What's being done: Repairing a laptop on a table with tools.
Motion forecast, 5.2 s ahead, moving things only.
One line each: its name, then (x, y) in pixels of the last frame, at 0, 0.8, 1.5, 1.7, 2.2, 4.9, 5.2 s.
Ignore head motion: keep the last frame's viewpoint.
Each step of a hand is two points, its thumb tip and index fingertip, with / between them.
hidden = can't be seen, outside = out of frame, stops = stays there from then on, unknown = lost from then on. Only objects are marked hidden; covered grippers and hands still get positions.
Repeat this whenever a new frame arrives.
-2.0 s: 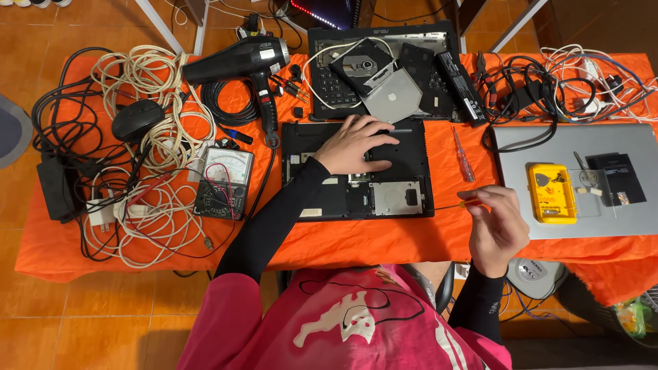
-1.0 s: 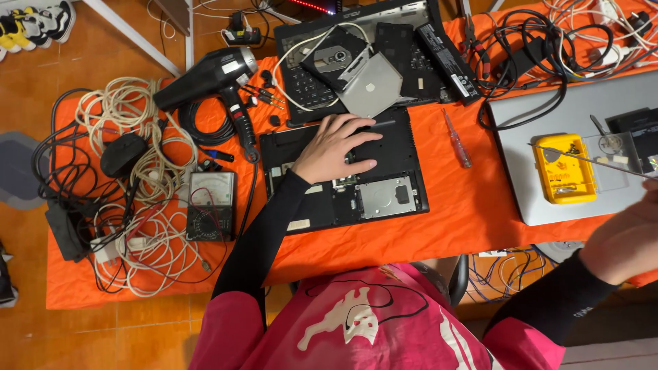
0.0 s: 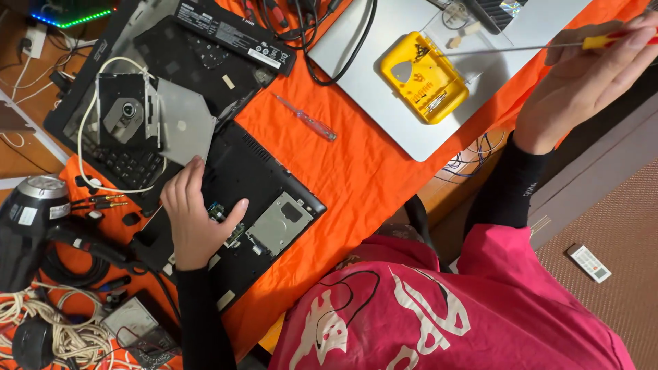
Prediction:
long screwdriver with yellow and red handle: (565, 44) (536, 65) (524, 57) (522, 56) (473, 64) (316, 182) (311, 183)
left hand: (242, 200)/(199, 163) (241, 200)/(198, 162) (237, 207)/(193, 167) (237, 208)/(195, 169) (242, 199)/(202, 161) (248, 164)/(205, 131) (247, 169)/(207, 134)
right hand: (636, 42)/(619, 26) (599, 48)/(575, 53) unknown

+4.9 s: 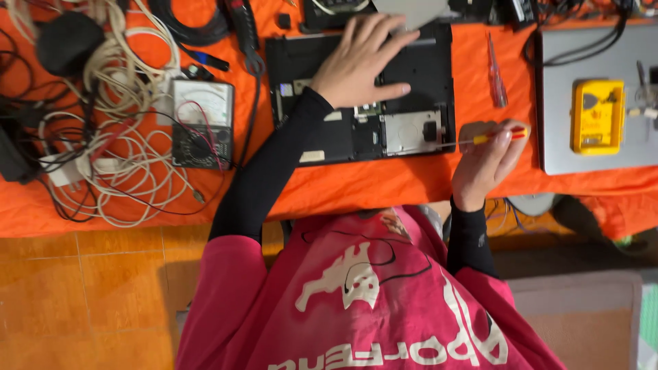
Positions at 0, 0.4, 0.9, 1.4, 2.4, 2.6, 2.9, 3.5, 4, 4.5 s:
long screwdriver with yellow and red handle: (468, 142) (467, 140) (470, 131) (474, 132) (467, 138) (466, 137) (465, 139) (467, 141) (464, 143) (455, 156)
right hand: (508, 132)/(502, 126) (505, 132)/(496, 131) (512, 121)/(501, 120) (515, 125)/(501, 123) (506, 129)/(495, 125) (506, 129)/(494, 126) (506, 131)/(496, 128) (506, 134)/(495, 131) (501, 137)/(492, 132) (492, 149)/(484, 145)

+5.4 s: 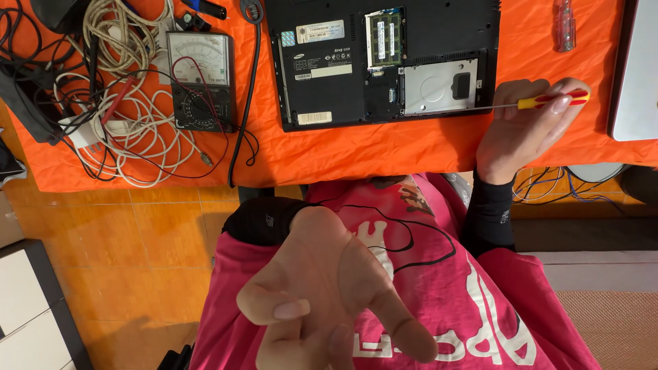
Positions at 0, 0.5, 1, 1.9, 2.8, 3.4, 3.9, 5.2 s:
left hand: (430, 353)/(357, 333) (425, 364)/(355, 319) outside/(366, 338) outside/(347, 323) (438, 349)/outside outside outside (563, 147)/(590, 147)
right hand: (568, 97)/(544, 98) (562, 97)/(539, 96) (556, 96)/(535, 97) (557, 98)/(536, 98) (561, 97)/(540, 98) (557, 94)/(540, 93) (548, 93)/(540, 88) (556, 93)/(545, 88)

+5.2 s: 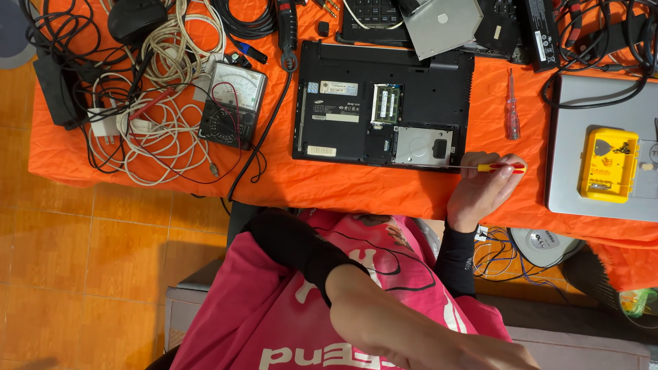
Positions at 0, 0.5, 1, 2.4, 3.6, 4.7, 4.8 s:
long screwdriver with yellow and red handle: (471, 166) (469, 166) (464, 169) (470, 171) (473, 180) stops
left hand: (517, 203)/(535, 207) (453, 267)/(490, 273) (425, 348)/(431, 350) (429, 359)/outside (334, 360)/outside (341, 358)/outside (365, 321)/(414, 314)
right hand: (510, 166)/(501, 163) (508, 167)/(496, 165) (502, 169)/(495, 165) (508, 170)/(495, 170) (513, 181)/(500, 179) stops

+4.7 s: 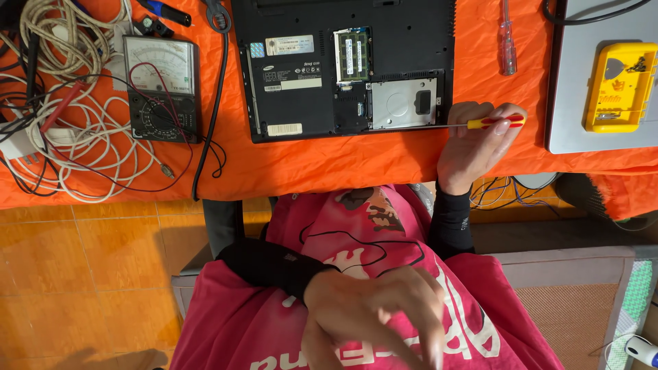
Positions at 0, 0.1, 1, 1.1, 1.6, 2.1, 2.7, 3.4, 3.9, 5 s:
long screwdriver with yellow and red handle: (459, 125) (461, 124) (470, 122) (467, 124) (475, 125) (473, 125) (479, 119) (480, 123) (476, 120) (477, 116)
left hand: outside (349, 331)/(405, 309) (286, 78)/(277, 52) (287, 77)/(278, 51) (288, 77)/(278, 52) (291, 80)/(279, 55) (293, 83)/(283, 58) (298, 84)/(287, 57) (296, 81)/(285, 54) (296, 80)/(283, 53)
right hand: (508, 120)/(491, 118) (508, 119)/(491, 118) (521, 121)/(506, 118) (519, 121)/(503, 118) (524, 124)/(513, 119) (522, 125)/(514, 118) (528, 122)/(519, 114) (529, 128)/(520, 120) (528, 122)/(519, 113) (523, 116)/(517, 108)

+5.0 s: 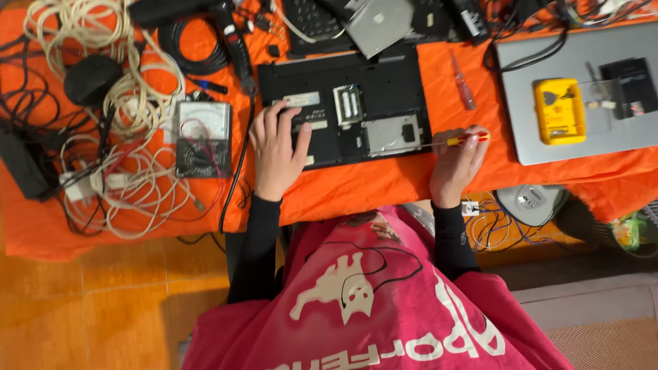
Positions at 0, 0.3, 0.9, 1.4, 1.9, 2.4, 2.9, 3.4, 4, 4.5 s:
right hand: (472, 138)/(467, 133) (473, 142)/(467, 138) (474, 139)/(467, 136) (471, 138)/(464, 135) (473, 138)/(466, 136) (473, 140)/(465, 139) (471, 137)/(460, 138) (468, 137)/(459, 136) (479, 141)/(468, 141) (483, 145)/(471, 147)

